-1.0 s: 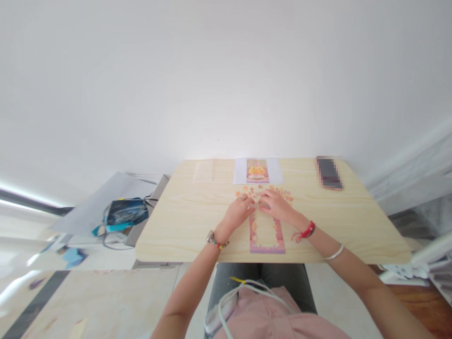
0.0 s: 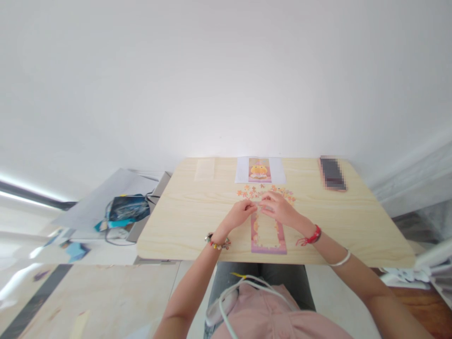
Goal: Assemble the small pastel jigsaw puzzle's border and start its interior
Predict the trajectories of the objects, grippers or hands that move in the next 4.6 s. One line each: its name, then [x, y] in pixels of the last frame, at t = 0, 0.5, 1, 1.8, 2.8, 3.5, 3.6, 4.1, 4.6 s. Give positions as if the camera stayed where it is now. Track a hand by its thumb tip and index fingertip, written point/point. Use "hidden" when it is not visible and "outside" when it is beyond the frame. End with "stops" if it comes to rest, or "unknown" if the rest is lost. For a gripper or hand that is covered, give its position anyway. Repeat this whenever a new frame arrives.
small yellow-orange puzzle piece: hidden hidden hidden [284, 198] [289, 205] [273, 212] [273, 212] [287, 208] [287, 208]
left hand: [256, 208]/[253, 214] [254, 212]/[255, 211] [255, 213]/[256, 215] [240, 204]/[242, 200] [242, 209]/[244, 206] [268, 218]/[267, 213] [270, 218]/[268, 212] [242, 208]/[243, 205] [241, 212]/[243, 210]
right hand: [262, 210]/[258, 208] [261, 210]/[261, 209] [262, 208]/[261, 209] [289, 197]/[285, 199] [290, 209]/[289, 209] [273, 217]/[272, 215] [274, 217]/[272, 216] [293, 209]/[293, 211] [291, 210]/[285, 208]

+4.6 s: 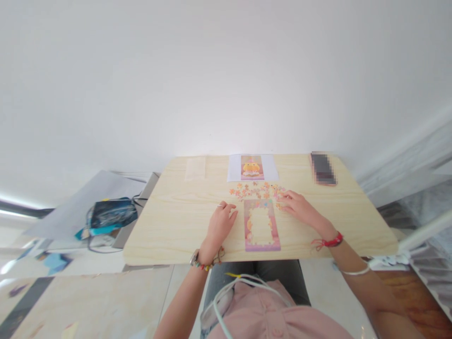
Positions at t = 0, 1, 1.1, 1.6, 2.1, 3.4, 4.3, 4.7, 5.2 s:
small bright pink puzzle piece: hidden [278, 194] [278, 194] [263, 210] [261, 205] stops
left hand: [234, 212]/[236, 209] [230, 209]/[232, 206] [233, 209]/[235, 207] [261, 211]/[261, 213] [261, 205]/[259, 212] [254, 215]/[256, 209] [255, 212]/[256, 215] stops
right hand: [284, 207]/[278, 205] [278, 196]/[279, 199] [279, 196]/[280, 198] [267, 213]/[264, 213] [263, 210]/[263, 207] [261, 213]/[261, 210] [260, 212]/[261, 212] [261, 212]/[262, 214] [265, 211]/[263, 213]

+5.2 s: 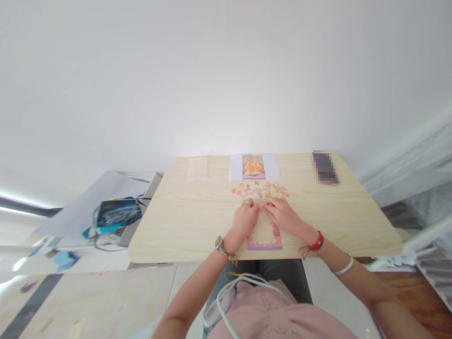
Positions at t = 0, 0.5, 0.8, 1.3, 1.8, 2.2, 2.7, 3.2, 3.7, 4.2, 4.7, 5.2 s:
small pink and yellow puzzle piece: hidden [286, 191] [285, 192] [257, 206] stops
small pastel puzzle piece: hidden hidden hidden hidden hidden hidden hidden [267, 185] [265, 184] [259, 184] [265, 203] [266, 205]
left hand: [257, 210]/[258, 212] [244, 204]/[247, 205] [241, 208]/[245, 208] [250, 213]/[253, 205] [250, 213]/[252, 210] [252, 213]/[254, 215] [251, 214]/[252, 218] [242, 205]/[245, 204] [227, 208]/[230, 208] [230, 208]/[233, 208] [254, 217]/[259, 211] [260, 218]/[264, 212]
right hand: [267, 210]/[265, 212] [285, 190]/[286, 191] [286, 189]/[287, 190] [260, 210]/[261, 208] [258, 209]/[259, 210] [257, 209]/[260, 210] [260, 215]/[257, 216] [291, 194]/[288, 192] [264, 189]/[263, 191] [259, 190]/[262, 190] [267, 207]/[269, 207] [268, 209]/[270, 211]

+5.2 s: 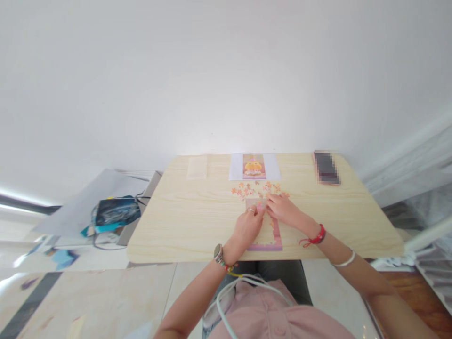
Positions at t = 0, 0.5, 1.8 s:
left hand: [260, 218]/[264, 212] [260, 218]/[263, 215] [245, 215]/[247, 205]
right hand: [268, 210]/[270, 211] [271, 210]/[271, 214] [277, 218]/[275, 207]

